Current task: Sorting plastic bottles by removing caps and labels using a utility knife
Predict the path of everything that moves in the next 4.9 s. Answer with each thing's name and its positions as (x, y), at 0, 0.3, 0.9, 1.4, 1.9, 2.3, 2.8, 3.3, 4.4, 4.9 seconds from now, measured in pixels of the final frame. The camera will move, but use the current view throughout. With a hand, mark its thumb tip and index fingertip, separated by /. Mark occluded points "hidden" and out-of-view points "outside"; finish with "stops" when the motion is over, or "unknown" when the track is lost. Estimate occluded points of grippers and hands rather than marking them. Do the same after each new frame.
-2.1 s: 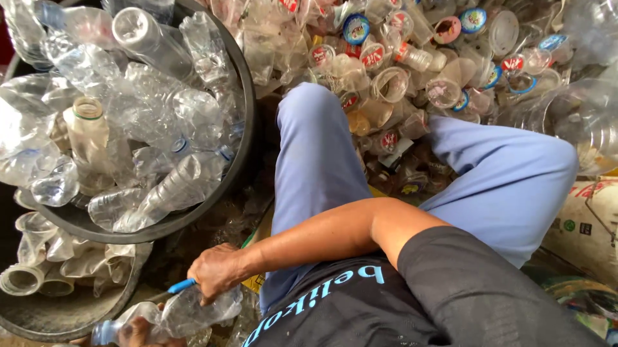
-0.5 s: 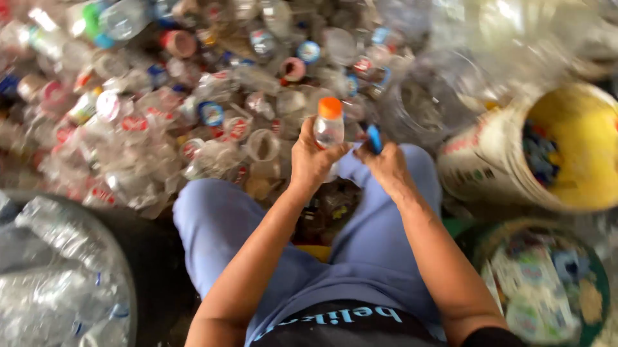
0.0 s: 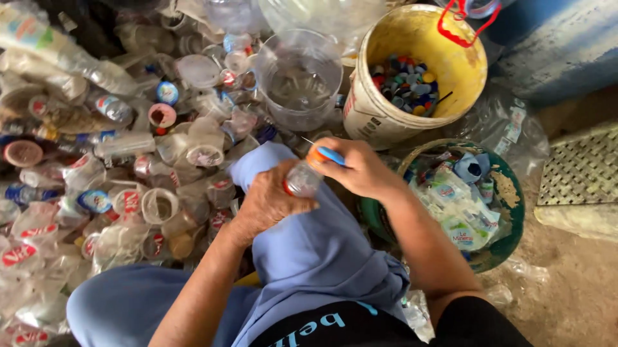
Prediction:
blue utility knife: (328, 154) (459, 67) (361, 143) (382, 167) (371, 137) (370, 176) (367, 176) (423, 148) (266, 234) outside
small clear bottle with orange neck ring: (303, 177) (340, 151) (340, 128) (326, 132) (344, 154) (339, 155) (344, 169) (370, 171) (211, 255) outside
orange bottle cap: (318, 154) (439, 69) hidden hidden hidden hidden hidden hidden hidden hidden
red-orange bottle label: (293, 185) (341, 152) (342, 135) (325, 134) (344, 154) (338, 150) (343, 169) (387, 159) hidden hidden
left hand: (316, 206)/(304, 170) (333, 139)/(351, 118) (337, 94)/(332, 94) (308, 93)/(309, 100) (331, 109)/(335, 120) (315, 103)/(337, 114) (328, 119)/(344, 131) (384, 152)/(369, 139) (184, 259)/(180, 236) unknown
right hand: (316, 164)/(312, 156) (433, 85)/(444, 58) (363, 150)/(362, 117) (378, 179)/(380, 161) (354, 147)/(364, 143) (369, 183)/(368, 154) (360, 186)/(363, 153) (405, 150)/(401, 154) (265, 266)/(251, 225) outside

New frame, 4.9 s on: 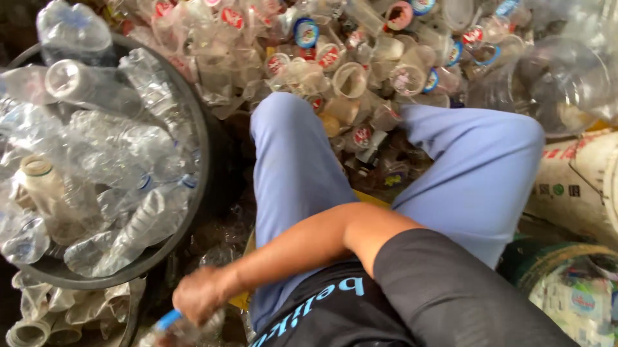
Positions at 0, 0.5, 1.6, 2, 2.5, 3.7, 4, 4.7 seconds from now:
blue utility knife: (169, 319) (160, 263) (413, 13) (467, 110) outside (608, 240) (580, 258) (605, 286)
small clear bottle with blue neck: hidden hidden outside (513, 14) outside outside outside outside
light blue bottle cap: hidden hidden outside (450, 13) (617, 264) hidden hidden hidden
pale blue bottle label: hidden hidden outside (479, 60) hidden outside outside (616, 288)
right hand: (205, 317)/(208, 315) (172, 274)/(174, 256) outside/(403, 16) (452, 98)/(452, 94) outside (593, 244)/outside (568, 267)/(598, 246) (586, 278)/(588, 280)

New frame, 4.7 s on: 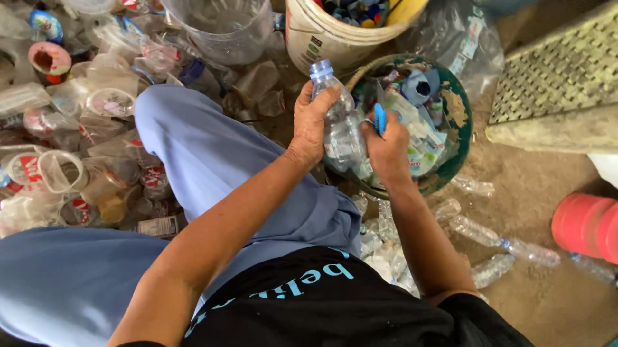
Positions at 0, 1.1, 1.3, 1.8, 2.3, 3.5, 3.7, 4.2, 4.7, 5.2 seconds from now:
blue utility knife: (380, 118) (308, 151) (122, 251) outside outside outside outside (120, 110) (117, 159) (137, 178)
small clear bottle with blue neck: (340, 120) (250, 144) (46, 299) outside hidden hidden hidden hidden hidden hidden
ABC Kopi Susu coffee bottle: hidden hidden hidden hidden hidden outside outside (111, 146) (143, 181) (156, 213)
gold bottle cap: hidden hidden hidden hidden hidden hidden outside (72, 139) (130, 173) (132, 187)
orange and black coffee label: hidden hidden hidden hidden hidden outside outside (113, 154) (144, 186) (156, 218)
left hand: (340, 92)/(331, 83) (212, 115)/(218, 104) (39, 329)/outside unknown
right hand: (365, 124)/(369, 124) (284, 200)/(289, 147) (140, 298)/(110, 250) outside outside outside outside (99, 126)/(108, 126) (109, 174)/(129, 154) (135, 198)/(130, 177)

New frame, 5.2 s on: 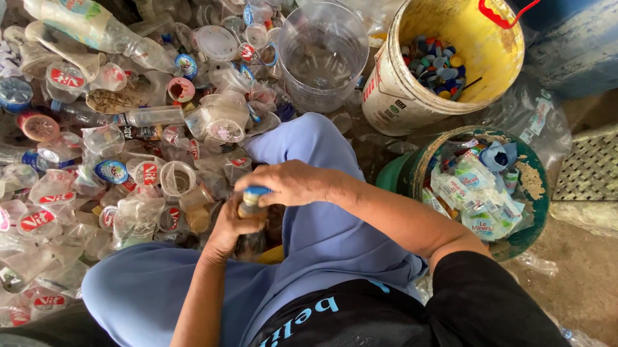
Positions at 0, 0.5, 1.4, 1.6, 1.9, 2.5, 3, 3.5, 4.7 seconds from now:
blue utility knife: (256, 190) (263, 192) (496, 21) (373, 95) (250, 188) (246, 202) (263, 192) (239, 207) (242, 207)
ABC Kopi Susu coffee bottle: (251, 224) (256, 227) (243, 183) (241, 176) (231, 184) (196, 191) (111, 198) (156, 200) (164, 207)
gold bottle cap: (251, 198) (261, 199) (461, 37) hidden hidden hidden hidden hidden hidden
orange and black coffee label: (251, 227) (255, 230) (244, 185) (242, 177) (232, 185) (197, 192) (117, 197) (160, 201) (168, 206)
left hand: (262, 229)/(259, 207) (270, 232)/(265, 210) (197, 154)/(241, 153) (196, 154)/(223, 146) (183, 171)/(202, 157) (143, 183)/(177, 172) (19, 216)/(44, 184) (69, 200)/(108, 179) (85, 217)/(116, 191)
right hand: (254, 207)/(249, 188) (268, 202)/(258, 194) (474, 33)/(491, 12) (372, 119)/(378, 99) (253, 197)/(237, 168) (244, 209)/(229, 175) (273, 202)/(262, 172) (245, 216)/(219, 186) (248, 215)/(223, 184)

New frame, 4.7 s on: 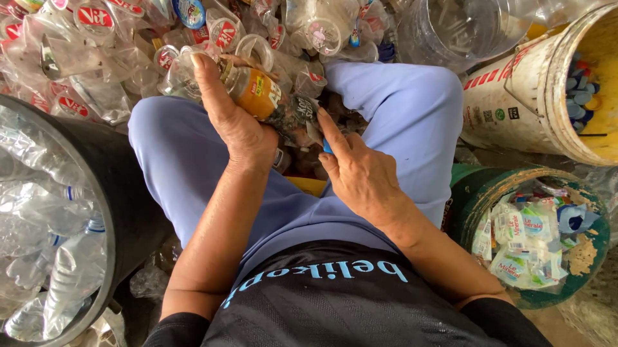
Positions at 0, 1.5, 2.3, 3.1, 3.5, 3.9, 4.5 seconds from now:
blue utility knife: (326, 145) (314, 147) (331, 139) (322, 168) (321, 169) (320, 175) (321, 178)
ABC Kopi Susu coffee bottle: (271, 102) (273, 119) (273, 118) (277, 104) (279, 106) (281, 108) (284, 114)
orange and black coffee label: (275, 104) (276, 120) (273, 118) (279, 106) (280, 109) (283, 112) (286, 118)
left hand: (197, 67)/(232, 57) (216, 90)/(240, 71) (211, 72)/(246, 69) (242, 70)/(283, 83) (251, 73)/(286, 79) (256, 74)/(291, 88) (269, 80)/(297, 97)
right hand: (324, 155)/(324, 111) (315, 155)/(315, 114) (334, 152)/(323, 116) (323, 173)/(304, 142) (322, 173)/(301, 141) (320, 180)/(296, 152) (320, 181)/(294, 154)

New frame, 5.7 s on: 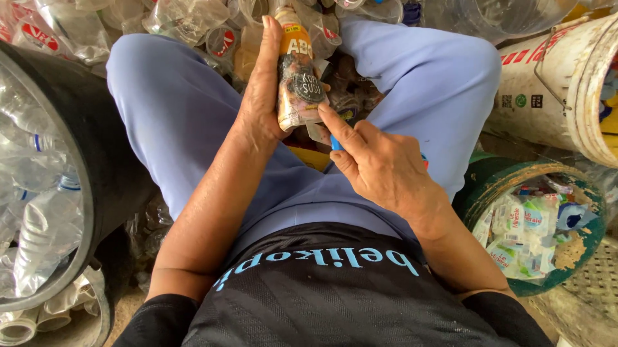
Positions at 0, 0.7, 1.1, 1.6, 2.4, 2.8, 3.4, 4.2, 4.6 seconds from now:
blue utility knife: (335, 142) (350, 130) (365, 96) (495, 123) outside outside outside (566, 196) outside
ABC Kopi Susu coffee bottle: (297, 71) (290, 69) (299, 58) (459, 49) (605, 172) (535, 214) (526, 130) (514, 154) (519, 182)
orange and black coffee label: (299, 74) (293, 74) (301, 63) (459, 53) (610, 136) outside (558, 152) (536, 151) (597, 151)
left hand: (264, 24)/(304, 49) (258, 28)/(290, 40) (260, 20)/(295, 24) (478, 57)/(455, 42) (570, 209)/(592, 169) (547, 180)/(528, 171) (511, 184)/(503, 163) (477, 195)/(473, 152) (511, 227)/(493, 188)
right hand: (335, 150)/(325, 107) (335, 143)/(317, 109) (367, 109)/(365, 68) (472, 104)/(475, 110) outside outside outside (535, 182)/(570, 179) outside

